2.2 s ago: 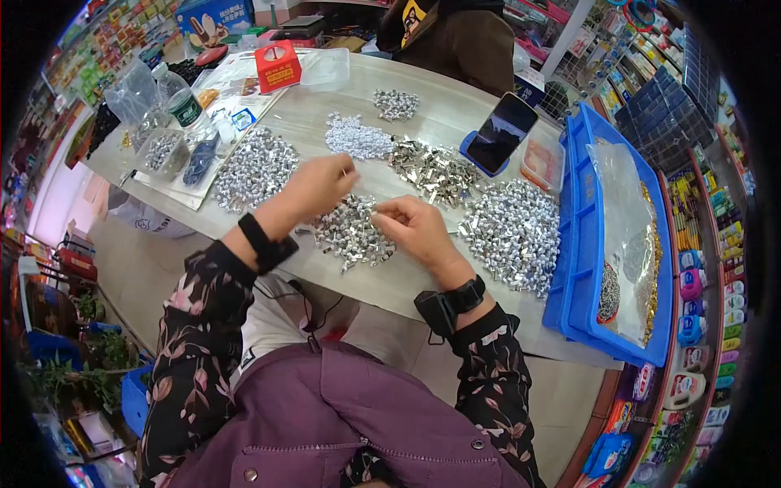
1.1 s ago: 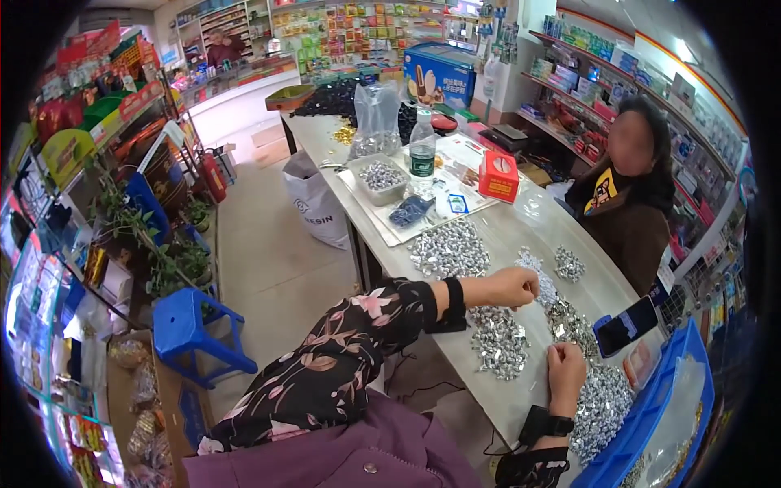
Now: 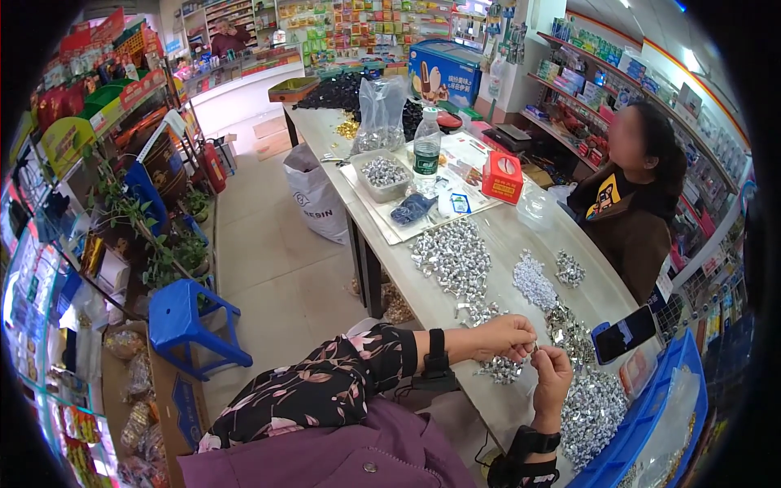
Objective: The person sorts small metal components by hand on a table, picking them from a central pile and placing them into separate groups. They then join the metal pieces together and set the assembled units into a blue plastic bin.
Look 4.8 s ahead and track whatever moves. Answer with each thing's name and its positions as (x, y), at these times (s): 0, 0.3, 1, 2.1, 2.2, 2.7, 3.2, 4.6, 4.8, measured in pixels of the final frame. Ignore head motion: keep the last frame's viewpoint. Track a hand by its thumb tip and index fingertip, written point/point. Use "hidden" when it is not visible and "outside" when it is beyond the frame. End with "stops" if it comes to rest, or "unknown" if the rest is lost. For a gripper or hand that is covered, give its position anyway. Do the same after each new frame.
small silver metal clip: hidden hidden hidden (551, 349) (552, 342) (542, 333) (542, 334) (526, 345) (530, 349)
left hand: (535, 335)/(533, 340) (534, 334)/(533, 338) (537, 343)/(531, 341) (510, 281)/(508, 276) (504, 279)/(504, 276) (514, 289)/(515, 284) (528, 320)/(528, 318) (525, 336)/(525, 337) (527, 343)/(527, 344)
right hand: (540, 354)/(540, 352) (539, 354)/(538, 353) (535, 352)/(536, 350) (551, 358)/(555, 355) (552, 352)/(556, 347) (547, 342)/(549, 336) (545, 343)/(549, 339) (531, 349)/(532, 347) (531, 357)/(532, 353)

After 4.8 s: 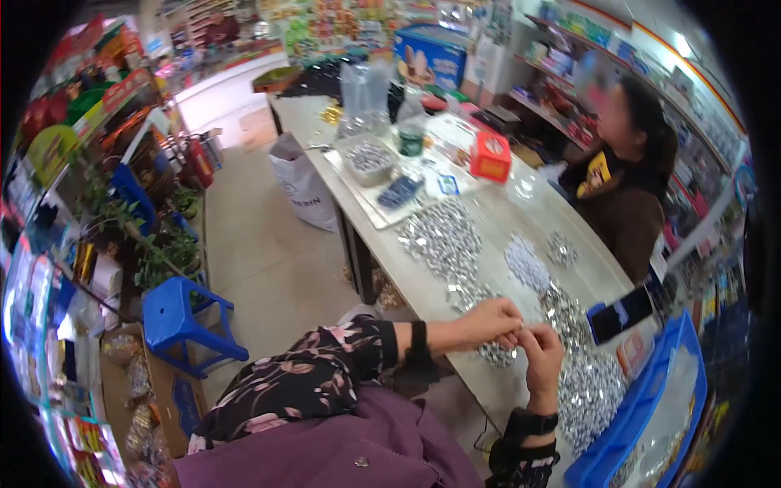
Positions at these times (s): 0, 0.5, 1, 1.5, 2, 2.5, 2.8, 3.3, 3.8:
left hand: (518, 321)/(518, 322) (509, 311)/(503, 305) (504, 273)/(501, 267) (497, 266)/(494, 265) (522, 286)/(517, 286) (518, 306)/(518, 310) (518, 315)/(515, 317) (517, 322)/(507, 319) (506, 267)/(504, 261)
right hand: (523, 335)/(524, 331) (507, 333)/(507, 329) (561, 328)/(562, 326) (526, 323)/(529, 320) (537, 323)/(538, 320) (525, 328)/(525, 326) (518, 329)/(519, 325) (508, 328)/(509, 323) (545, 332)/(551, 324)

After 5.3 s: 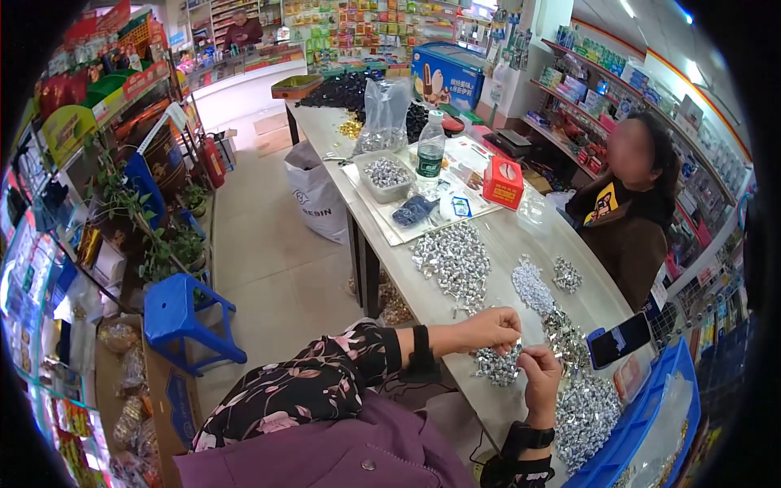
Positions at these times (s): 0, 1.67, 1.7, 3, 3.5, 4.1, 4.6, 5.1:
small white plastic insert: hidden hidden hidden hidden hidden (524, 310) (522, 323) (520, 337)
left hand: (519, 336)/(517, 335) (521, 357)/(518, 342) (520, 357)/(518, 342) (522, 305)/(524, 302) (517, 305)/(518, 301) (521, 312)/(519, 310) (517, 318)/(518, 317) (519, 332)/(518, 333)
right hand: (525, 356)/(526, 354) (517, 355)/(516, 349) (516, 356)/(515, 349) (540, 354)/(544, 350) (534, 355)/(536, 351) (531, 356)/(532, 353) (538, 356)/(542, 356) (541, 353)/(545, 352)

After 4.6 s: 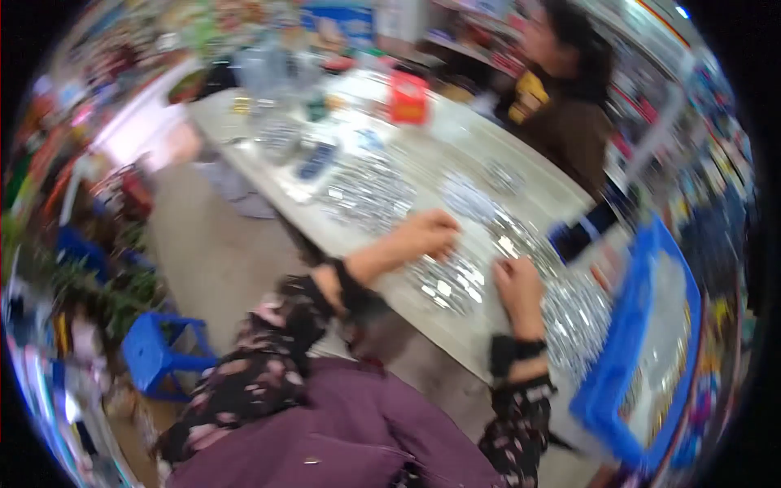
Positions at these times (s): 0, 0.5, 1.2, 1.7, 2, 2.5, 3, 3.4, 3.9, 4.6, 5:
small silver metal clip: (487, 261) (493, 259) (503, 257) (510, 256) (474, 274) (473, 263) (468, 266) hidden hidden hidden hidden
small white plastic insert: (464, 238) (465, 254) (468, 258) (468, 257) (476, 263) (468, 263) hidden hidden hidden hidden hidden
left hand: (455, 235)/(457, 233) (462, 249)/(462, 250) (465, 258)/(465, 258) (464, 256)/(464, 255) (475, 252)/(475, 255) (467, 252)/(468, 256) (471, 273)/(465, 266) (462, 212)/(461, 204) (457, 214)/(456, 209) (452, 213)/(451, 211) (459, 211)/(462, 206)
right hand: (498, 267)/(503, 266) (499, 263)/(503, 261) (507, 261)/(511, 261) (511, 259)/(513, 258) (482, 276)/(484, 273) (476, 274)/(477, 268) (469, 275)/(468, 268) (503, 261)/(505, 257) (500, 264)/(502, 260) (492, 258)/(495, 258) (497, 264)/(504, 265)

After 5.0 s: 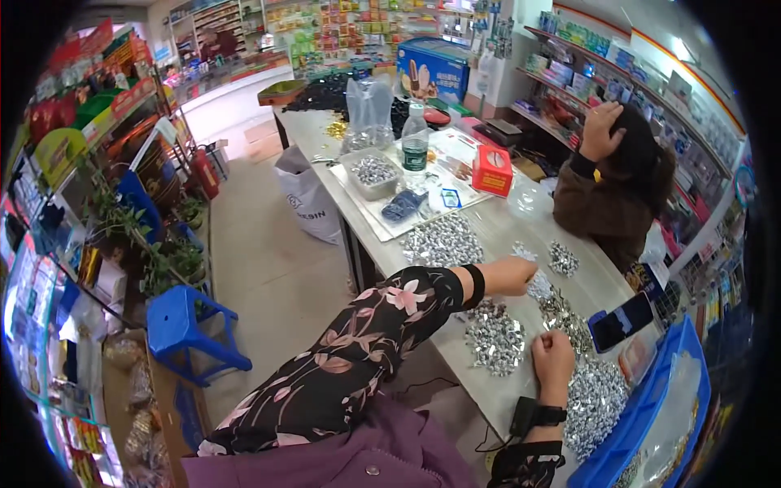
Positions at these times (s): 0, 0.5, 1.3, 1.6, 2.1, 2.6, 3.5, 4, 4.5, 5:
small silver metal clip: (538, 335) (547, 326) (521, 336) (518, 336) hidden hidden hidden hidden hidden hidden
left hand: (519, 285)/(522, 281) (522, 321)/(521, 320) (520, 332)/(519, 333) (514, 341)/(511, 331) (509, 314)/(506, 307) (516, 285)/(518, 284) (524, 321)/(522, 319) (525, 325)/(524, 330) (522, 336)/(517, 332) (510, 331)/(504, 325)
right hand: (540, 340)/(545, 343) (551, 336)/(549, 335) (521, 345)/(524, 339) (514, 347)/(514, 341) (552, 337)/(553, 330) (537, 336)/(541, 333) (526, 347)/(528, 341) (532, 343)/(531, 341) (522, 344)/(524, 338) (513, 340)/(511, 335)

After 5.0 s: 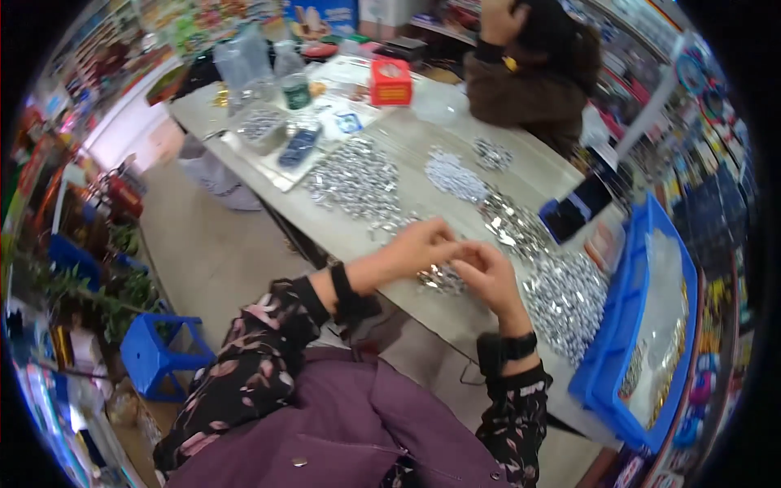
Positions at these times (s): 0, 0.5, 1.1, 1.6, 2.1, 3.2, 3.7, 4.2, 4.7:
small silver metal clip: hidden hidden (502, 251) (503, 249) (461, 260) hidden hidden hidden hidden
small white plastic insert: hidden hidden hidden (454, 228) (460, 254) hidden hidden hidden hidden
left hand: (456, 248)/(448, 242) (449, 191)/(449, 187) (445, 193)/(443, 190) (451, 222)/(452, 223) (458, 245)/(459, 246) (458, 219)/(453, 211) (459, 201)/(459, 196) (459, 207)/(459, 202) (457, 201)/(457, 203)
right hand: (462, 258)/(458, 252) (525, 251)/(526, 249) (505, 257)/(509, 259) (500, 252)/(506, 251) (465, 270)/(464, 263) (463, 265)/(464, 263) (496, 247)/(499, 241) (486, 247)/(489, 242) (491, 242)/(493, 244)

